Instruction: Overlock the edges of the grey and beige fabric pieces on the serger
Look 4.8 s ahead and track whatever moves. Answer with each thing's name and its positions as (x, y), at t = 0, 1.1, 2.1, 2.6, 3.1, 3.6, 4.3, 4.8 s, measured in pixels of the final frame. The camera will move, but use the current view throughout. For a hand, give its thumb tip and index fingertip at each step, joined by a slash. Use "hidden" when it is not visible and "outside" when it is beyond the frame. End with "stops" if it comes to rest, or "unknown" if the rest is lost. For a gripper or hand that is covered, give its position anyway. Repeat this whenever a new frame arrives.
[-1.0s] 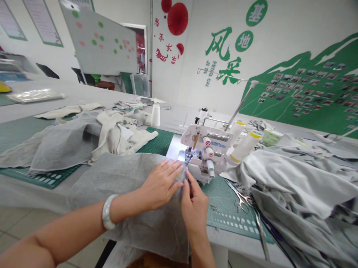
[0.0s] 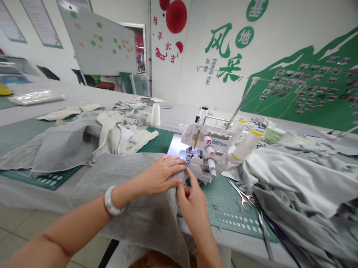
grey fabric piece: (141, 207) (139, 203) (141, 197) (144, 198) (143, 200) (143, 202) (132, 185) (130, 183)
left hand: (181, 183)/(187, 171) (181, 177)/(187, 166) (182, 127)/(181, 133) (199, 124)/(196, 128) (186, 127)/(186, 131) (181, 163)/(186, 163) stops

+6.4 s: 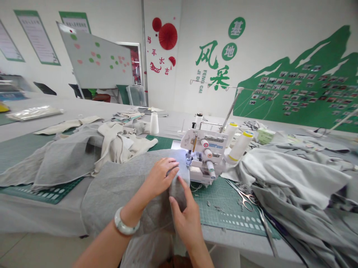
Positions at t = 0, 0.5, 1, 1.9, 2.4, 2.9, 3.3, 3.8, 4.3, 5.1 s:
grey fabric piece: (130, 188) (128, 186) (130, 184) (135, 177) (136, 174) (137, 174) stops
left hand: (178, 168)/(180, 164) (177, 166)/(183, 163) (184, 169)/(187, 162) (181, 170)/(184, 168) (181, 166)/(184, 167) (181, 169)/(186, 169) (183, 170)/(185, 172) (180, 169)/(185, 171) (178, 165)/(184, 166) (176, 160)/(179, 160)
right hand: (174, 197)/(179, 178) (172, 199)/(172, 181) (177, 201)/(178, 184) (174, 195)/(173, 180) (173, 191)/(173, 176) (182, 195)/(181, 180) (184, 197)/(183, 177) (180, 193)/(182, 171) (177, 192)/(179, 170) (177, 184)/(181, 165)

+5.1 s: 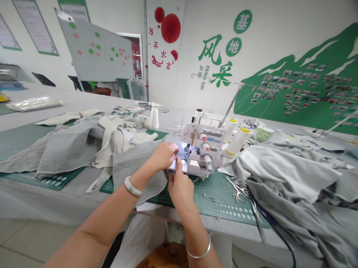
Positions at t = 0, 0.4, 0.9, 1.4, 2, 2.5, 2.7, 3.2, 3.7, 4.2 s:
grey fabric piece: (138, 162) (137, 168) (148, 191) (150, 194) (152, 195) (155, 194) (155, 194) (153, 195) (153, 203) (152, 205)
left hand: (175, 153)/(178, 154) (178, 161)/(176, 161) (170, 157)/(178, 157) unknown
right hand: (174, 176)/(179, 158) (179, 177)/(181, 162) (179, 172)/(181, 162) (181, 173)/(182, 162) (182, 172)/(182, 162) (182, 171)/(182, 162) (182, 171)/(182, 162) (182, 172)/(182, 162) (176, 178)/(179, 167) (173, 186)/(180, 170)

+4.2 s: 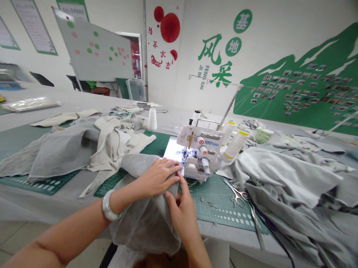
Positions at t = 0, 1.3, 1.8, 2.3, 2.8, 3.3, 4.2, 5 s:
grey fabric piece: (147, 211) (147, 204) (148, 203) (148, 203) (148, 210) (148, 206) (147, 201) (152, 198)
left hand: (180, 177)/(185, 168) (178, 128)/(179, 133) unknown
right hand: (169, 191)/(177, 174) (177, 179)/(179, 168) (177, 179)/(179, 168) (176, 183)/(179, 168) (176, 192)/(181, 174) (175, 194)/(181, 177) (169, 211)/(178, 190) (168, 220)/(171, 208)

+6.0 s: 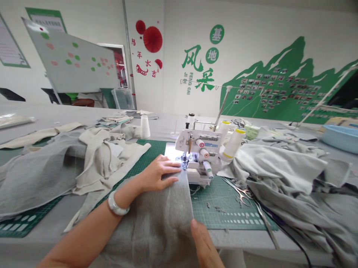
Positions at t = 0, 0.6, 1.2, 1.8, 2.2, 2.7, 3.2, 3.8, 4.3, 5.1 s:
grey fabric piece: (154, 217) (148, 226) (151, 228) (155, 229) (155, 228) (156, 228) (154, 227) (157, 228) (159, 223) (156, 222)
left hand: (178, 180)/(184, 172) (182, 180)/(184, 171) (182, 179)/(185, 170) (183, 179)/(184, 169) (183, 180)/(183, 169) (183, 178)/(183, 165) (176, 170)/(182, 162) (175, 173)/(178, 165) (174, 170)/(178, 163) (178, 174)/(181, 171)
right hand: (190, 226)/(183, 218) (181, 214)/(171, 212) (182, 216)/(173, 215) (187, 212)/(176, 220) (188, 213)/(176, 212) (192, 200)/(193, 184) (183, 191)/(178, 178) (180, 188)/(177, 173) (181, 192)/(179, 175) (183, 194)/(179, 180)

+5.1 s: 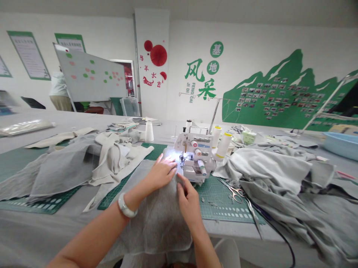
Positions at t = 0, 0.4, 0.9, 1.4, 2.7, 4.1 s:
grey fabric piece: (157, 205) (155, 204) (156, 202) (154, 198) (158, 193) (156, 192)

